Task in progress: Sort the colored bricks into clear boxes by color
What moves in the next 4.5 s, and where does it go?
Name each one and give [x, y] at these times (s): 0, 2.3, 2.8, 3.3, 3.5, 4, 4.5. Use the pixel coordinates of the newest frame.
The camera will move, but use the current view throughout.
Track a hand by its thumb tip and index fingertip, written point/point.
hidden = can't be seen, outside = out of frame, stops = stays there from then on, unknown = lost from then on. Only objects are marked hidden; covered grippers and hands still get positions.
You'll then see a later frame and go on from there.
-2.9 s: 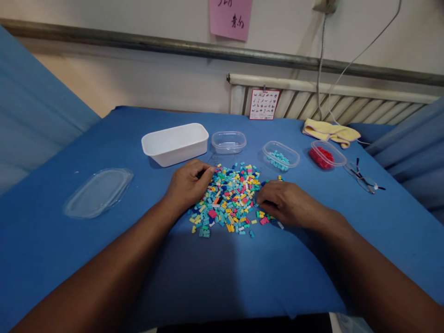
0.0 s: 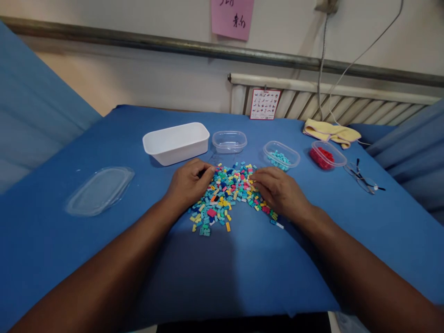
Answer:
small light blue brick: hidden hidden hidden hidden hidden [269, 188] [287, 170]
right hand: [253, 187]/[245, 184] [265, 195]/[261, 193] [254, 203]/[250, 205] [259, 205]/[261, 210] [259, 205]/[261, 210] [272, 191]/[263, 186] [287, 172]/[280, 168]

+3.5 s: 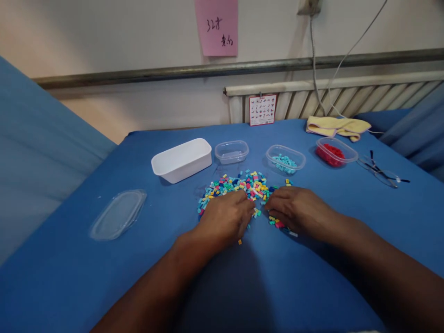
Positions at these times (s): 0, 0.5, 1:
small light blue brick: hidden [277, 194] [293, 174]
left hand: [253, 208]/[250, 212] [252, 218]/[252, 221] [257, 222]/[255, 222]
right hand: [270, 212]/[273, 218] [281, 197]/[271, 193] [293, 176]/[286, 172]

